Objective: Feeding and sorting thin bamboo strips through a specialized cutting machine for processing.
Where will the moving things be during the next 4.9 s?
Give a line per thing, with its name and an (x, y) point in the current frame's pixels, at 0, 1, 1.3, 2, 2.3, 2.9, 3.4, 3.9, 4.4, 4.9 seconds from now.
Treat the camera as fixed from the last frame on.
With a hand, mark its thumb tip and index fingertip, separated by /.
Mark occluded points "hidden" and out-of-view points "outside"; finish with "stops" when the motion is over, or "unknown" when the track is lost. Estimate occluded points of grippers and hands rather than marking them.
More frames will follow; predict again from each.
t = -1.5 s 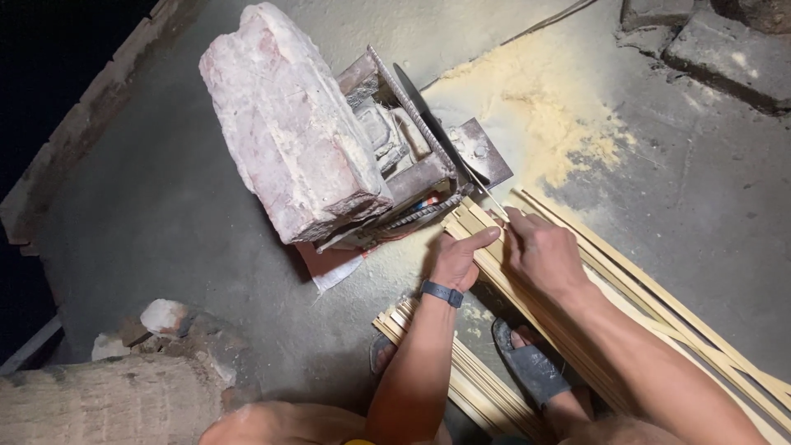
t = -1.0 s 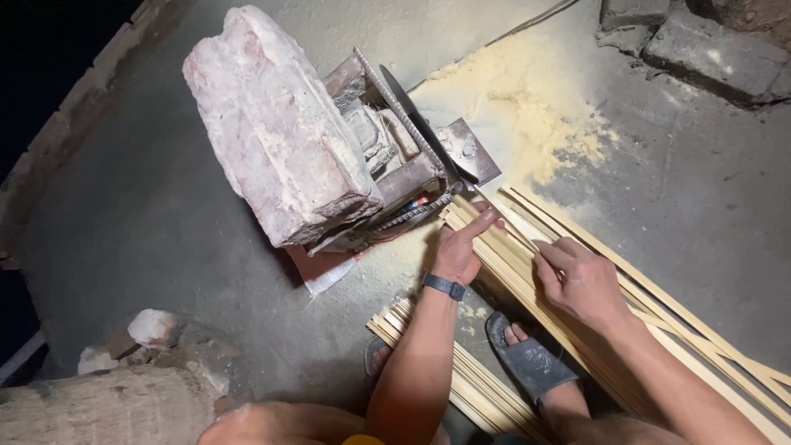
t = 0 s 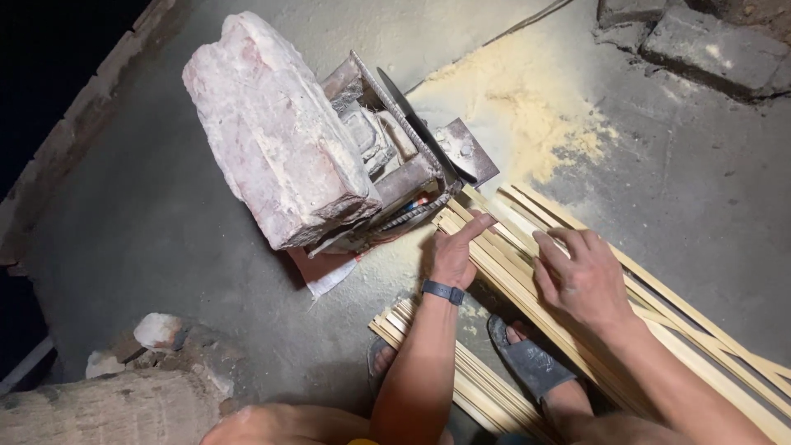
thin bamboo strip: hidden hidden hidden (552, 272) (581, 266) hidden hidden hidden hidden hidden
thin bamboo strip: hidden hidden hidden hidden hidden hidden hidden (568, 291) (562, 277) hidden
left hand: (487, 220)/(482, 212) (485, 222)/(479, 209) (479, 217)/(476, 215) (484, 225)/(475, 206) (485, 219)/(478, 205) (487, 236)/(486, 207) (488, 244)/(486, 214) (494, 228)/(484, 237) (487, 226)/(476, 218) (486, 218)/(485, 217)
right hand: (540, 259)/(538, 232) (509, 227)/(503, 226) (496, 219)/(497, 221) (502, 230)/(498, 208) (548, 248)/(538, 234) (553, 263)/(545, 234) (508, 225)/(499, 225) (540, 280)/(537, 267) (515, 232)/(509, 227) (540, 255)/(538, 239)

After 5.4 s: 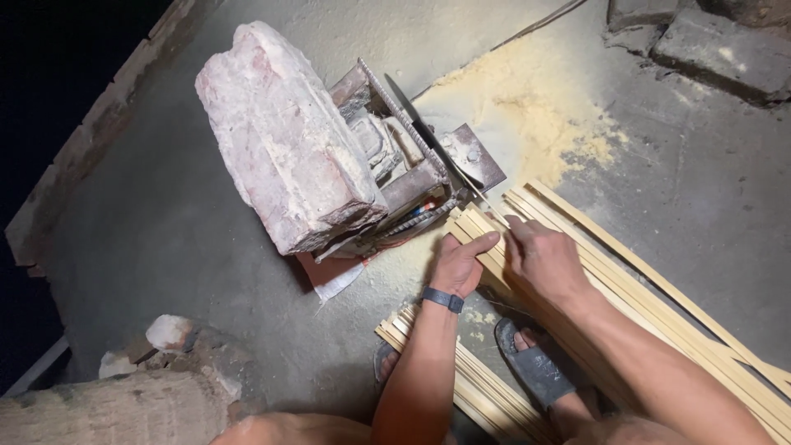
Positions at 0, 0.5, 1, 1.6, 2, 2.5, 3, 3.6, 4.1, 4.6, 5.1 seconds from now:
bundle of bamboo strips: (534, 305) (537, 303) (531, 306) (535, 306) (534, 307) (534, 307) (538, 305) (530, 306) (534, 309) (534, 305) (552, 310)
thin bamboo strip: (565, 287) (584, 284) hidden hidden hidden hidden hidden hidden hidden hidden hidden
left hand: (494, 236)/(487, 213) (497, 227)/(490, 210) (489, 233)/(483, 218) (491, 233)/(486, 217) (486, 221)/(491, 221) (495, 243)/(494, 219) (497, 230)/(489, 210) (489, 233)/(482, 227) (466, 217)/(486, 223) (486, 238)/(495, 231) (507, 242)/(509, 233)
right hand: (512, 236)/(506, 222) (545, 275)/(548, 247) (508, 237)/(506, 212) (524, 248)/(518, 225) (538, 252)/(536, 240) (515, 244)/(507, 225) (544, 274)/(546, 253) (521, 246)/(512, 223) (540, 259)/(532, 242) (511, 232)/(503, 212) (576, 281)/(567, 253)

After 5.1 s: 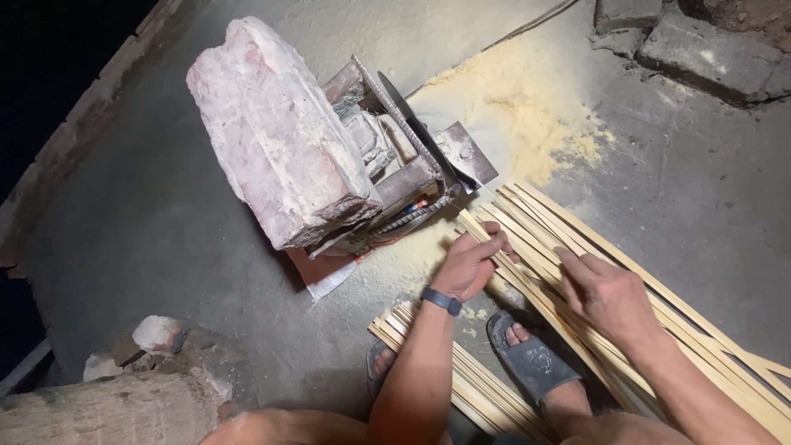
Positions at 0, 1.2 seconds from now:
left hand: (500, 237)/(502, 229) (494, 217)/(489, 214)
right hand: (567, 275)/(558, 248) (532, 265)/(529, 237)

